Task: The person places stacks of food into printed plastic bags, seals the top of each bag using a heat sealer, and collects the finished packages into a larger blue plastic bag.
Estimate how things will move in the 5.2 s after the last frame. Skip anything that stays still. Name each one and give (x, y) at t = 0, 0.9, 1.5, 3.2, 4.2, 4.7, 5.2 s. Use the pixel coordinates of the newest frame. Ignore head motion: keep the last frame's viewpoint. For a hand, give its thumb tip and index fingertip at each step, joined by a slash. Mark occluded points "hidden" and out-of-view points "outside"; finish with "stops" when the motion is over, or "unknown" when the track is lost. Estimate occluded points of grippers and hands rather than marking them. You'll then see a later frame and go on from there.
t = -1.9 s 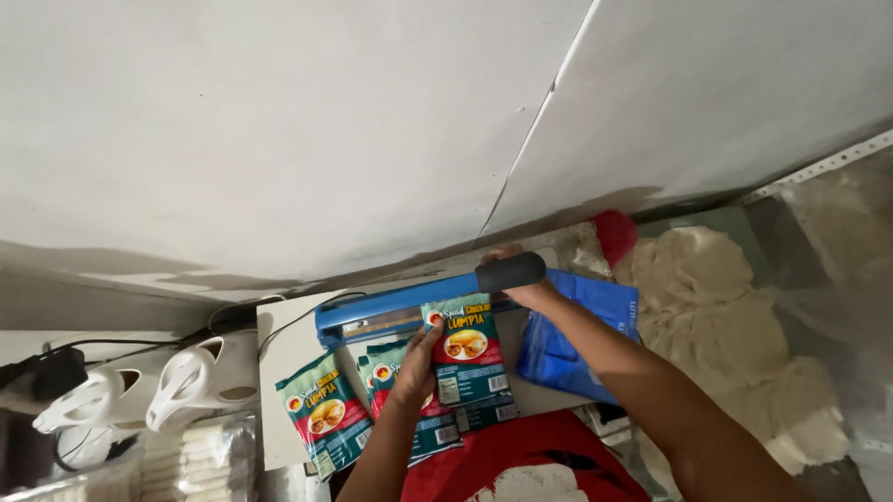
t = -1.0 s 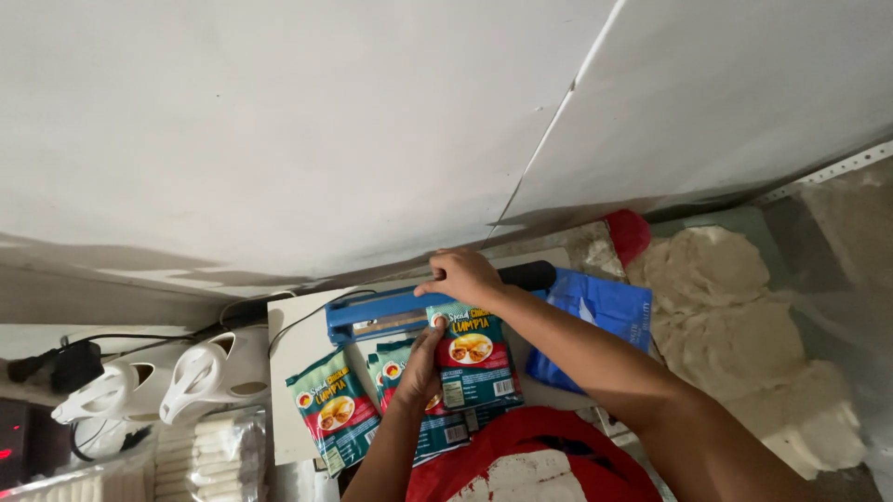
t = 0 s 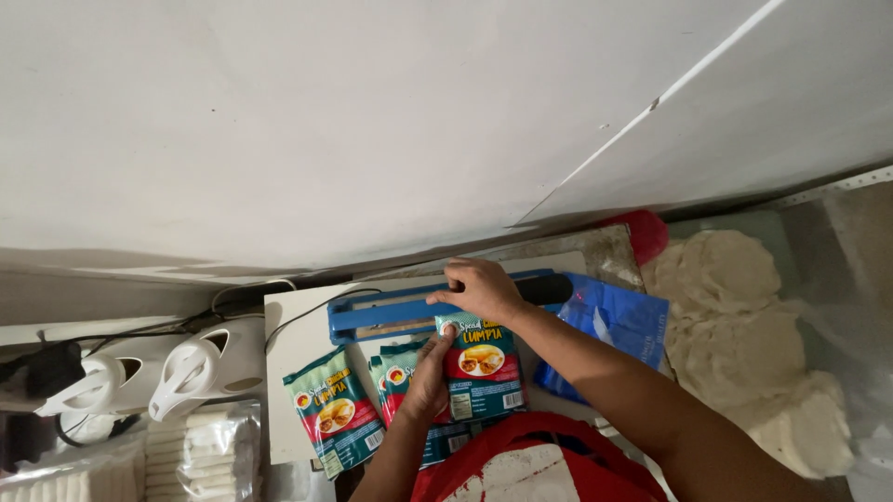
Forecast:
green and red lumpia packet: (481, 365) (483, 371) (393, 431) (325, 435) stops
green and red lumpia packet: hidden hidden hidden outside (437, 452) (437, 470) (463, 459)
left hand: (456, 323)/(466, 327) (455, 329)/(465, 333) (361, 408)/(371, 389) outside (416, 465)/(434, 446) (440, 497)/(430, 451) (439, 472)/(459, 448)
right hand: (429, 298)/(461, 293) (430, 305)/(461, 298) (451, 304)/(466, 310) outside (468, 458)/(441, 450) (460, 472)/(415, 478) (507, 459)/(503, 458)

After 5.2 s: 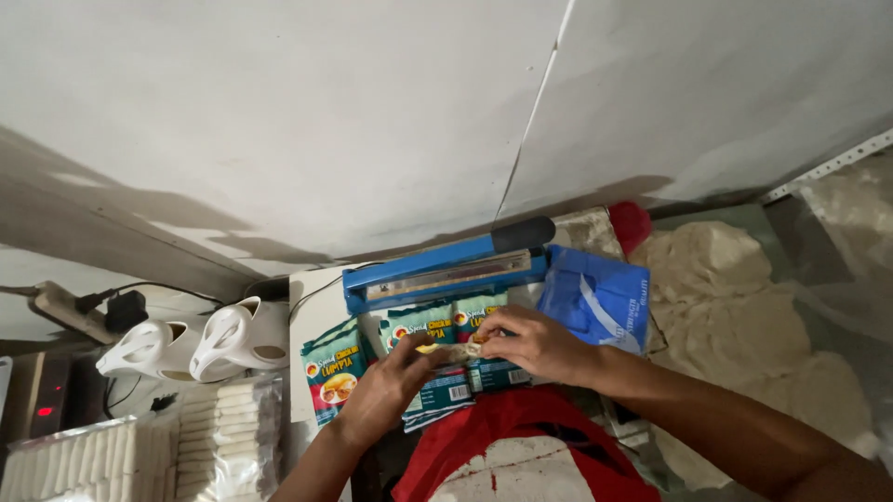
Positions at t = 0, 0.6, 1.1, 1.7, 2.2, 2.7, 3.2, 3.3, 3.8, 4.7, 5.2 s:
green and red lumpia packet: (449, 357) (451, 357) (451, 351) (442, 349) (441, 349) (487, 334) (476, 308) stops
left hand: (431, 376)/(446, 347) (417, 381)/(443, 351) (421, 374)/(444, 341) (430, 360)/(426, 337) (414, 346)/(418, 345) (470, 308)/(475, 312) (459, 279)/(465, 287) (457, 279)/(463, 287) (455, 276)/(463, 285) (455, 270)/(460, 284) (450, 276)/(458, 283)
right hand: (486, 355)/(481, 351) (476, 363)/(474, 353) (473, 349)/(466, 344) (454, 354)/(455, 341) (474, 333)/(468, 326) (504, 276)/(509, 278) (506, 230)/(507, 228) (523, 215)/(525, 214) (442, 250)/(460, 239) (441, 247)/(462, 240) (440, 254)/(463, 241)

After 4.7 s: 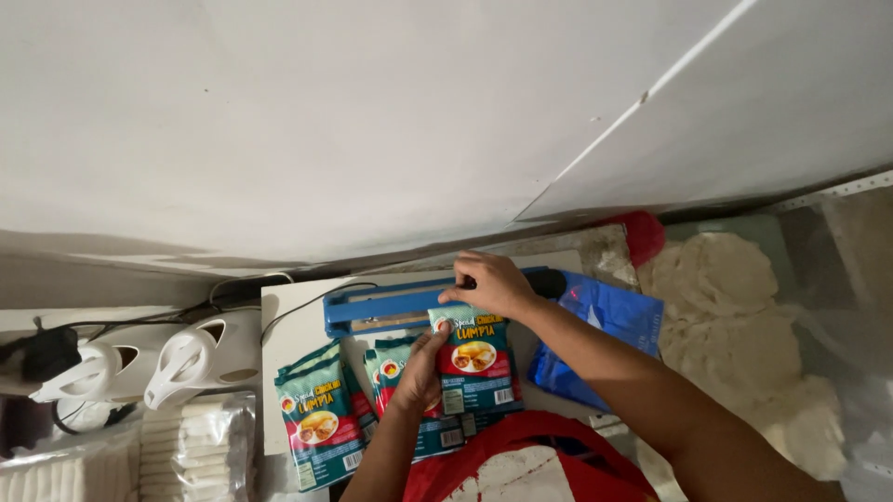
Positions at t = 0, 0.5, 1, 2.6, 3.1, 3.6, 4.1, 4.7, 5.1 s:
green and red lumpia packet: (474, 358) (473, 355) (481, 366) (480, 401) (464, 425) (490, 416) stops
green and red lumpia packet: hidden hidden hidden hidden hidden outside (414, 474) (427, 473) (431, 467)
right hand: (441, 295)/(466, 288) (438, 301)/(466, 287) (444, 302)/(468, 292) (487, 381)/(513, 353) (440, 425)/(444, 375) (394, 498)/(373, 478) (424, 499)/(415, 469) (461, 482)/(438, 477) (444, 494)/(431, 442)

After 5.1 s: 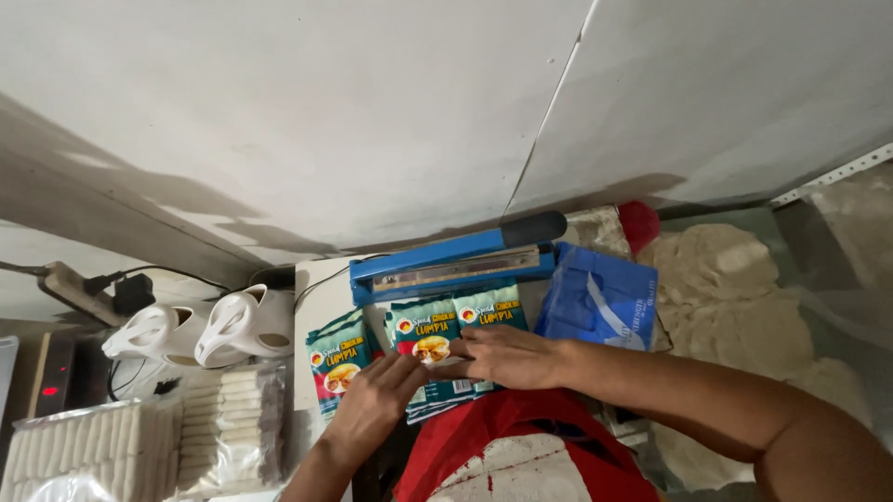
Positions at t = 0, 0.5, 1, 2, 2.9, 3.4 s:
green and red lumpia packet: (441, 367) (452, 356) (502, 330) (479, 289) (472, 275) (471, 272)
left hand: (419, 386)/(430, 372) (442, 360)/(441, 352) (483, 318)/(489, 319) (463, 274)/(467, 285) stops
right hand: (452, 379)/(442, 358) (484, 356)/(481, 346) (520, 277)/(524, 267) (432, 247)/(454, 241) stops

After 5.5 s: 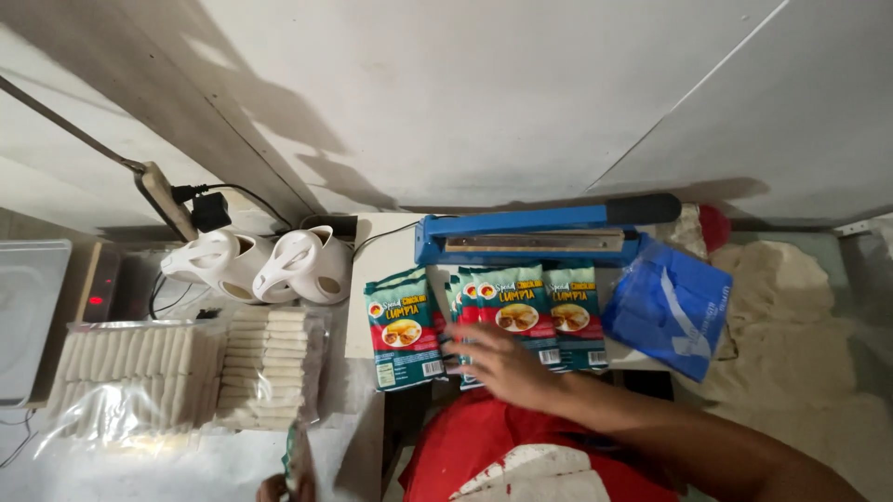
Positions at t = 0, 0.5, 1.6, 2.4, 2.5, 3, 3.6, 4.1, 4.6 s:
green and red lumpia packet: hidden (465, 305) (529, 315) (533, 306) (542, 311) (562, 305) (548, 301) (589, 312) (560, 288)
right hand: (460, 370)/(444, 350) (487, 324)/(478, 298) (561, 314)/(523, 312) (570, 303)/(535, 302) (578, 307)/(556, 298) (608, 303)/(605, 301) (587, 293)/(585, 285) (617, 252)/(622, 237) (665, 183)/(669, 175)

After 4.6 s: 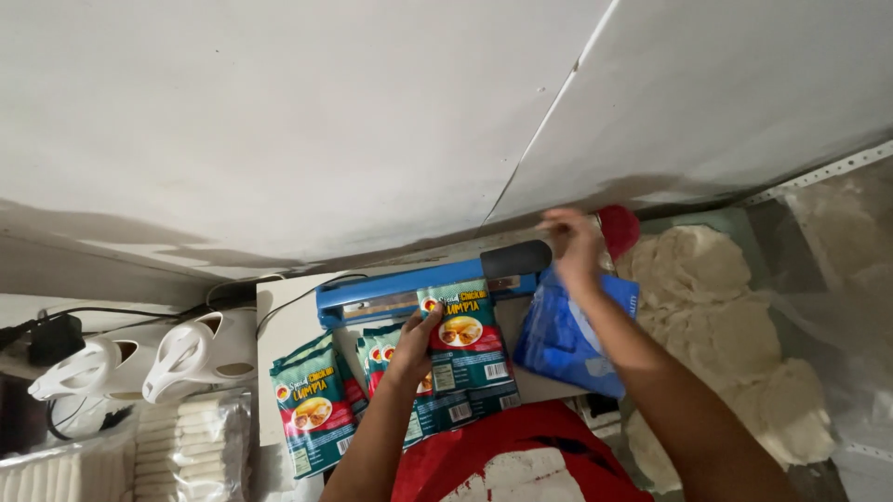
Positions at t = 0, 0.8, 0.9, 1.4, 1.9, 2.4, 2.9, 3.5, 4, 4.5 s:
green and red lumpia packet: (463, 336) (461, 338) (461, 337) (460, 336) (461, 336) (463, 338) (348, 387) (326, 398) stops
blue plastic bag: hidden hidden hidden hidden hidden hidden hidden (551, 315) (562, 321) (418, 359)
left hand: (442, 305)/(441, 309) (444, 301)/(440, 304) (445, 299)/(440, 304) (443, 295)/(440, 304) (444, 298)/(439, 305) (449, 304)/(443, 305) (336, 371)/(321, 362) (524, 343)/(540, 334) (542, 324)/(546, 324) (346, 415)/(341, 397)
right hand: (539, 223)/(541, 214) (428, 276)/(448, 265) (426, 276)/(449, 266) (427, 273)/(454, 264) (428, 274)/(454, 265) (429, 276)/(450, 271) (564, 295)/(561, 288) (560, 334)/(561, 339) (564, 372)/(586, 318) (571, 359)/(585, 306)

